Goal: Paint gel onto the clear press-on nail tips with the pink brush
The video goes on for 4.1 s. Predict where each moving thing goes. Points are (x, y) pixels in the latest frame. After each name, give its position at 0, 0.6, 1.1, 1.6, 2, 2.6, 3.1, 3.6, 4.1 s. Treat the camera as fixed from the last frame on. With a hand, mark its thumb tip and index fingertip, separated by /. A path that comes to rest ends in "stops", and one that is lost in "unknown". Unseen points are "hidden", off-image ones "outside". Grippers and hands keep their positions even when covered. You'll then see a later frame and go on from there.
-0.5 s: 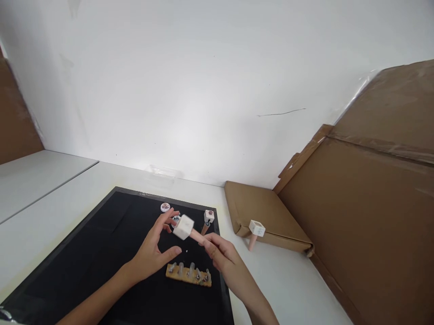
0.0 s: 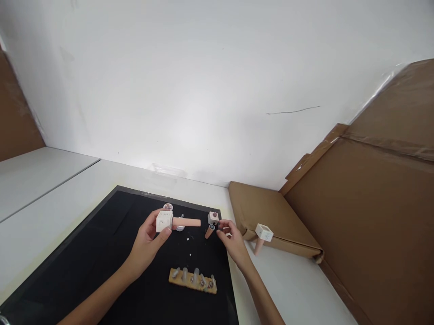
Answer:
white square gel bottle: (164, 221) (164, 219) (165, 220) (165, 219) (165, 219) (171, 225) stops
pink brush cap: (187, 222) (186, 220) (187, 221) (187, 220) (187, 221) (192, 229) (189, 234) (186, 240) (190, 237)
pink brush cap: (210, 232) (220, 218) (229, 206) (220, 205) (216, 207) (213, 206) stops
left hand: (171, 224)/(169, 211) (170, 223)/(168, 209) (171, 223)/(169, 209) (171, 222)/(168, 209) (171, 222)/(169, 210) (177, 228)/(176, 217) (179, 230)/(179, 224) (176, 230)/(178, 226) (175, 229)/(176, 222)
right hand: (215, 222)/(215, 221) (199, 220)/(200, 220) (228, 204)/(227, 205) (217, 202)/(217, 202) (213, 205)/(213, 203) (201, 213)/(199, 230) (191, 223)/(195, 247) (179, 240)/(183, 252) (184, 235)/(182, 232)

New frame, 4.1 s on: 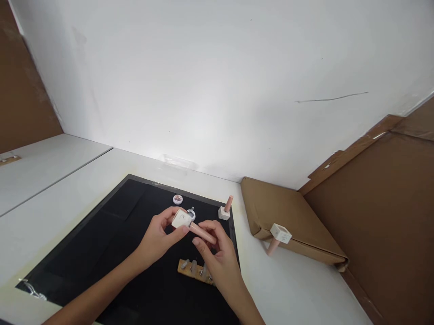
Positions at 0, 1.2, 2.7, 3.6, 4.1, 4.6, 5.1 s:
white square gel bottle: (181, 220) (174, 209) (169, 211) (173, 210) (172, 206) (174, 210) (172, 206)
pink brush cap: (203, 234) (212, 229) (216, 231) (218, 232) (217, 232) (212, 233) (216, 232)
left hand: (187, 224)/(188, 216) (180, 207)/(182, 214) (164, 205)/(187, 196) (174, 208)/(181, 202) (177, 212)/(175, 192) (178, 211)/(179, 201) (166, 196)/(182, 201)
right hand: (197, 232)/(194, 228) (213, 227)/(208, 225) (218, 231)/(211, 226) (218, 234)/(212, 227) (217, 235)/(210, 232) (213, 237)/(209, 233) (215, 235)/(211, 231)

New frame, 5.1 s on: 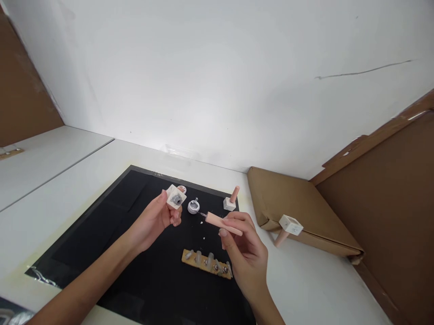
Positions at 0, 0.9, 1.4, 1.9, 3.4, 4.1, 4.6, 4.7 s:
white square gel bottle: (176, 197) (172, 194) (176, 194) (177, 204) (177, 207) hidden hidden hidden
pink brush cap: (224, 225) (224, 223) (227, 221) (230, 218) (247, 222) (396, 217) (371, 233) (366, 236)
clear nail tip on metal stand: (189, 255) (189, 255) (189, 255) (189, 255) (193, 233) (256, 210) (246, 214) (245, 213)
left hand: (168, 187)/(186, 192) (166, 183)/(185, 184) (177, 197)/(181, 183) (177, 208)/(179, 201) (197, 235)/(198, 239) (255, 216)/(265, 226) (242, 211)/(260, 215) (240, 210)/(258, 217)
right hand: (223, 228)/(219, 223) (223, 227)/(219, 222) (228, 223)/(222, 218) (230, 219)/(224, 215) (250, 216)/(243, 218) (387, 223)/(366, 223) (360, 232)/(338, 230) (339, 231)/(326, 205)

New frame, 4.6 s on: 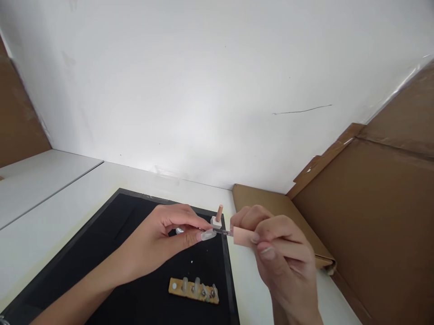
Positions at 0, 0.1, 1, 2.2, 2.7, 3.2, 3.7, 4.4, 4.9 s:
pink brush cap: (268, 244) (265, 246) (255, 248) (248, 242) (246, 243) (244, 244) (245, 240) (254, 248) (247, 239)
left hand: (206, 232)/(218, 234) (205, 231)/(218, 236) (202, 228)/(210, 238) (194, 227)/(208, 236) (192, 227)/(208, 237) (193, 227)/(208, 235) (193, 228)/(207, 237) (196, 227)/(204, 235) (200, 233)/(208, 241)
right hand: (263, 243)/(254, 243) (255, 244)/(247, 226) (233, 237)/(236, 246) (230, 233)/(227, 235) (227, 236)/(225, 239) (227, 238)/(225, 242) (229, 233)/(226, 237) (230, 235)/(231, 241) (231, 231)/(230, 234)

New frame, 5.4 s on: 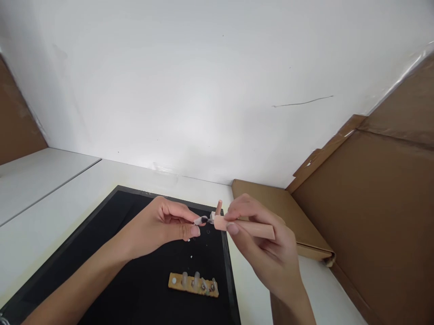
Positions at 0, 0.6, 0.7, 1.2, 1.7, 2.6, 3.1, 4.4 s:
pink brush cap: (244, 227) (254, 231) (246, 234) (241, 232) (243, 236) (252, 244) (255, 240) (251, 231)
clear nail tip on metal stand: (200, 221) (199, 219) (200, 220) (200, 220) (201, 221) (199, 220) (198, 221) (203, 230)
left hand: (201, 232)/(205, 238) (200, 230)/(207, 229) (200, 231)/(207, 232) (198, 226)/(208, 230) (200, 229)/(210, 232) (199, 232)/(206, 234) (199, 229)/(205, 231) (191, 219)/(207, 226)
right hand: (226, 220)/(225, 224) (231, 219)/(231, 230) (227, 225)/(226, 231) (226, 226)/(224, 228) (224, 226)/(223, 232) (228, 228)/(228, 234) (232, 226)/(233, 236) (230, 223)/(227, 230)

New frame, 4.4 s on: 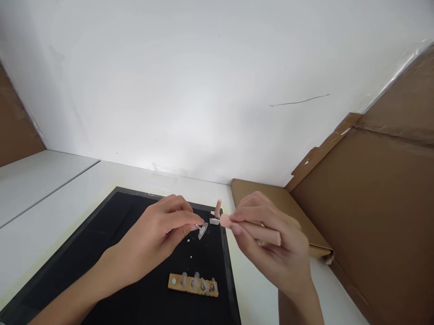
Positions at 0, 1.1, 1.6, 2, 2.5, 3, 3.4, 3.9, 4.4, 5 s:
pink brush cap: (250, 230) (242, 239) (243, 249) (270, 221) (246, 233) (234, 236) (244, 237) (242, 235) (252, 239) (257, 239)
clear nail tip on metal stand: (202, 230) (204, 229) (204, 229) (200, 211) (197, 205) (198, 207) (198, 207) (197, 207) (198, 207) (199, 209)
left hand: (191, 220)/(207, 226) (191, 224)/(203, 230) (191, 225)/(203, 231) (191, 217)/(202, 213) (198, 219)/(200, 216) (197, 221)/(199, 218) (197, 221)/(200, 218) (197, 220)/(199, 218) (196, 222)/(198, 220) (195, 218)/(201, 217)
right hand: (229, 223)/(226, 230) (225, 230)/(223, 238) (224, 232)/(224, 241) (247, 210)/(247, 211) (226, 223)/(228, 217) (221, 225)/(217, 224) (224, 224)/(221, 226) (229, 225)/(227, 226) (232, 226)/(228, 227) (239, 226)/(234, 229)

